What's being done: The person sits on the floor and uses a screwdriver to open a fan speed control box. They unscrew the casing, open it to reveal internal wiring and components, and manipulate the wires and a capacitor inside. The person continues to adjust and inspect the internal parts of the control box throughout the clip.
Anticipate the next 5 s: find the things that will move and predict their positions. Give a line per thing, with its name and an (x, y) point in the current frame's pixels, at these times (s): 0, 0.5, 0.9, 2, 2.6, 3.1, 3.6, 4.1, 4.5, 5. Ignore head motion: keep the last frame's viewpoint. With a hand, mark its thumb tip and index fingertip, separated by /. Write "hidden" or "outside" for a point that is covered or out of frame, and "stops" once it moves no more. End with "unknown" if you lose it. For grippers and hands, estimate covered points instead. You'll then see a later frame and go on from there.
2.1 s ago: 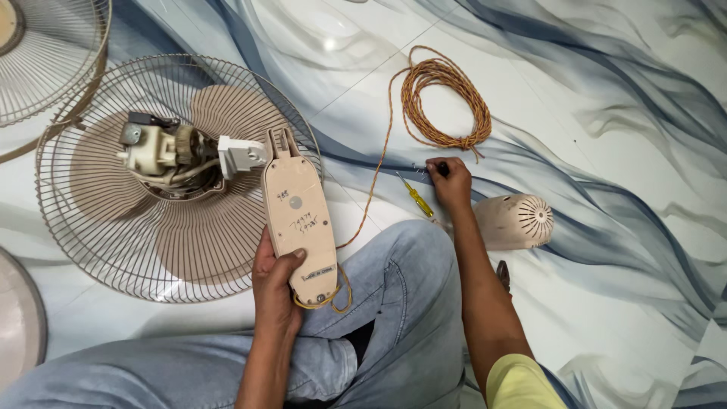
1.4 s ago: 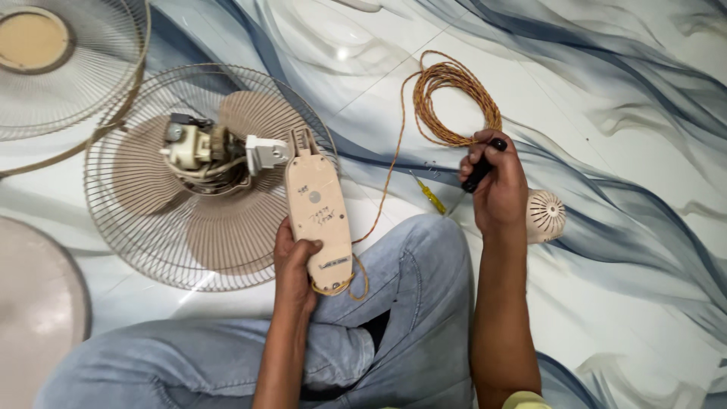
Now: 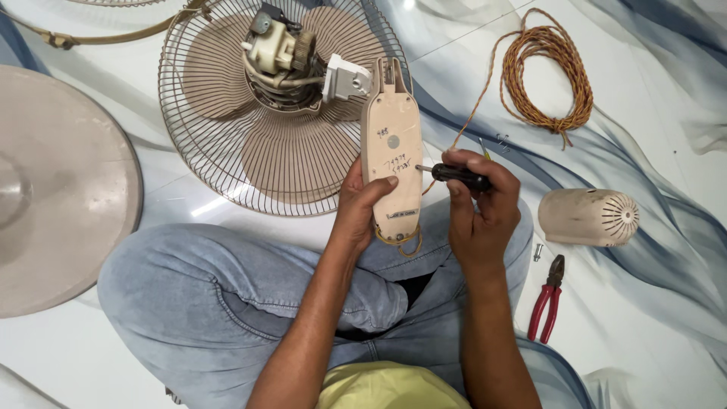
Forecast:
black-handled screwdriver: (454, 174) (446, 167) (452, 169) (461, 162) (454, 163) (456, 157) (458, 157) (460, 154) (459, 154) (457, 160)
right hand: (452, 178)/(474, 163) (465, 153)/(476, 153) (469, 161)/(484, 161) (458, 170)/(484, 152) (467, 162)/(486, 142) (475, 159)/(489, 150) (468, 157)/(496, 142) (478, 157)/(506, 141) (471, 159)/(500, 140) (473, 156)/(500, 143)

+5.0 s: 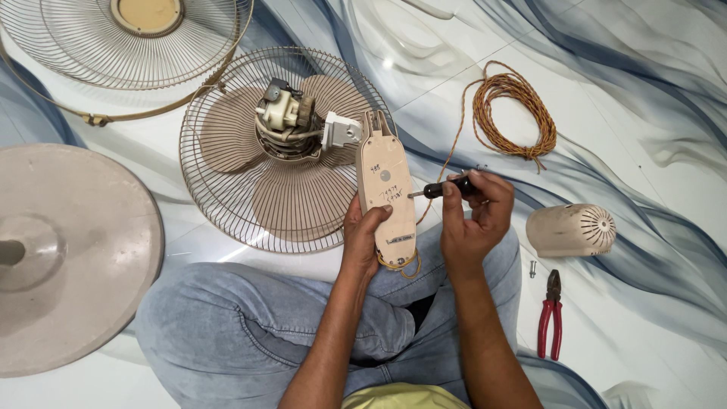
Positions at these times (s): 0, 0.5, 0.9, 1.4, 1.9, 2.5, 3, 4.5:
black-handled screwdriver: (442, 190) (443, 185) (444, 186) (485, 192) (432, 207) stops
right hand: (455, 186)/(475, 173) (461, 187)/(477, 170) (456, 188)/(473, 169) (467, 185)/(476, 172) (409, 199)/(416, 194) (409, 200)/(418, 195) (407, 201)/(417, 195) (413, 202)/(412, 190)

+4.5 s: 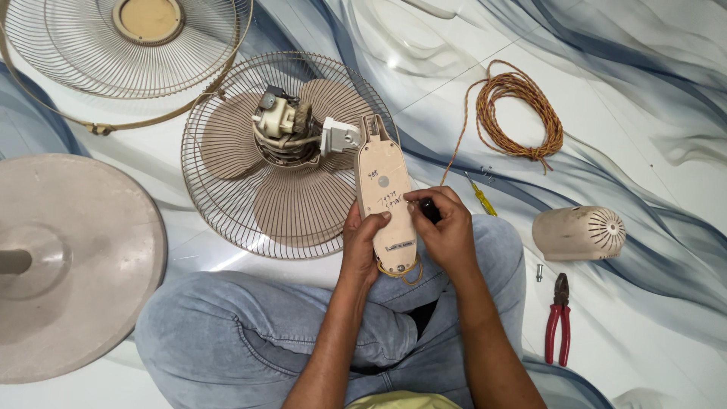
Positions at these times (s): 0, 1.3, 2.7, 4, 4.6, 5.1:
black-handled screwdriver: (429, 210) (537, 175) (477, 130) (389, 106) (411, 113) (426, 96)
small casing screw: (408, 201) (515, 165) hidden hidden hidden hidden
left hand: (386, 215)/(383, 191) (386, 212)/(383, 192) (384, 212)/(383, 190) (374, 197)/(383, 189) stops
right hand: (412, 207)/(412, 195) (517, 171)/(519, 173) (501, 122)/(503, 106) (392, 82)/(388, 74) (422, 87)/(412, 86) (440, 82)/(453, 62)

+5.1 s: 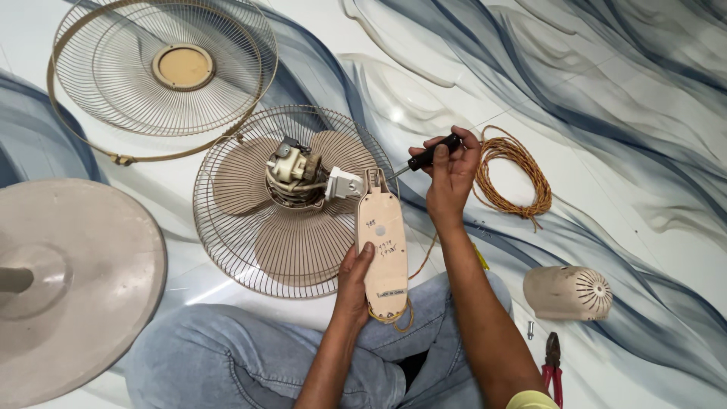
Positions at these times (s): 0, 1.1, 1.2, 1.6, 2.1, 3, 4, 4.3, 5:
black-handled screwdriver: (427, 157) (414, 175) (419, 175) (436, 265) (405, 369) (414, 213) (429, 218) (434, 220) (478, 240)
beige cover plate with handwriting: (383, 256) (385, 252) (385, 253) (386, 252) (389, 253) (386, 253) (392, 254) (395, 251) (422, 255)
yellow pull string: (404, 322) (404, 320) (403, 320) (409, 324) (382, 342) (392, 348) stops
left hand: (371, 245)/(380, 236) (357, 240)/(377, 235) (356, 240)/(378, 235) (358, 239)/(381, 232) (364, 242)/(383, 233) (359, 239)/(382, 228) (363, 238)/(384, 231) (366, 238)/(385, 232) (360, 237)/(380, 229)
right hand: (440, 146)/(452, 129) (424, 152)/(420, 147) (433, 153)/(428, 148) (420, 275)/(415, 259) (395, 377)/(397, 361) (395, 213)/(404, 195) (409, 201)/(406, 194) (415, 199)/(411, 194) (465, 219)/(462, 217)

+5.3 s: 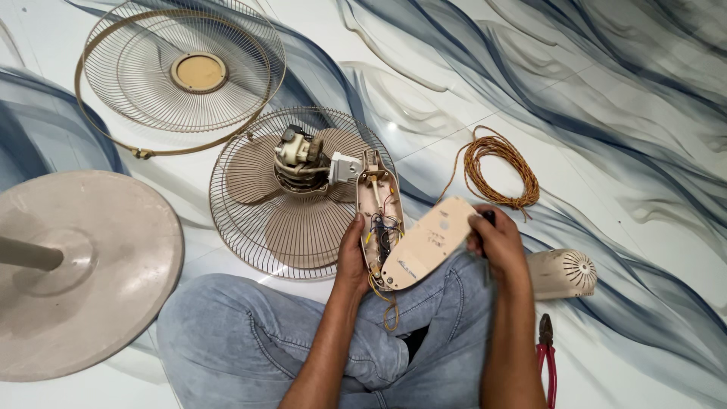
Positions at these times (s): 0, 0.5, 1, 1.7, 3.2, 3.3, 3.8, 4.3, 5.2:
black-handled screwdriver: (486, 231) (513, 305) (426, 301) (433, 261) (421, 237) (416, 247) (413, 243) (415, 254) (411, 254)
beige cover plate with handwriting: (429, 243) (443, 288) (410, 298) (391, 341) (392, 335) (393, 335) (396, 333) (381, 332) (379, 331)
right hand: (473, 218)/(470, 213) (495, 304)/(502, 305) (399, 324)/(414, 267) (414, 261)/(415, 247) (399, 235)/(406, 224) (396, 244)/(401, 238) (394, 247)/(398, 240) (401, 260)/(399, 247) (395, 255)/(395, 244)

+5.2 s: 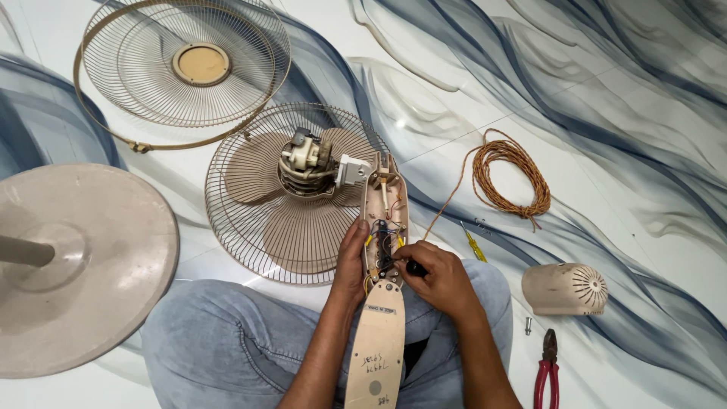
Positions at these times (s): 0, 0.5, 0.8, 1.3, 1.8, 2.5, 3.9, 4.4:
black-handled screwdriver: (416, 268) (424, 272) (435, 270) (436, 267) (431, 266) (456, 242) (437, 243) (435, 242)
beige cover plate with handwriting: (377, 347) (399, 345) stops
left hand: (365, 221)/(380, 210) (372, 228)/(377, 208) (368, 227)/(372, 208) (368, 227)/(371, 210) (368, 229)/(371, 210) (370, 228)/(374, 211) (377, 240)/(374, 211) (378, 240)/(377, 213)
right hand: (398, 268)/(399, 256) (412, 280)/(416, 268) (419, 278)/(411, 265) (421, 270)/(413, 263) (415, 268)/(411, 259) (440, 243)/(442, 236) (422, 252)/(422, 235) (418, 250)/(420, 235)

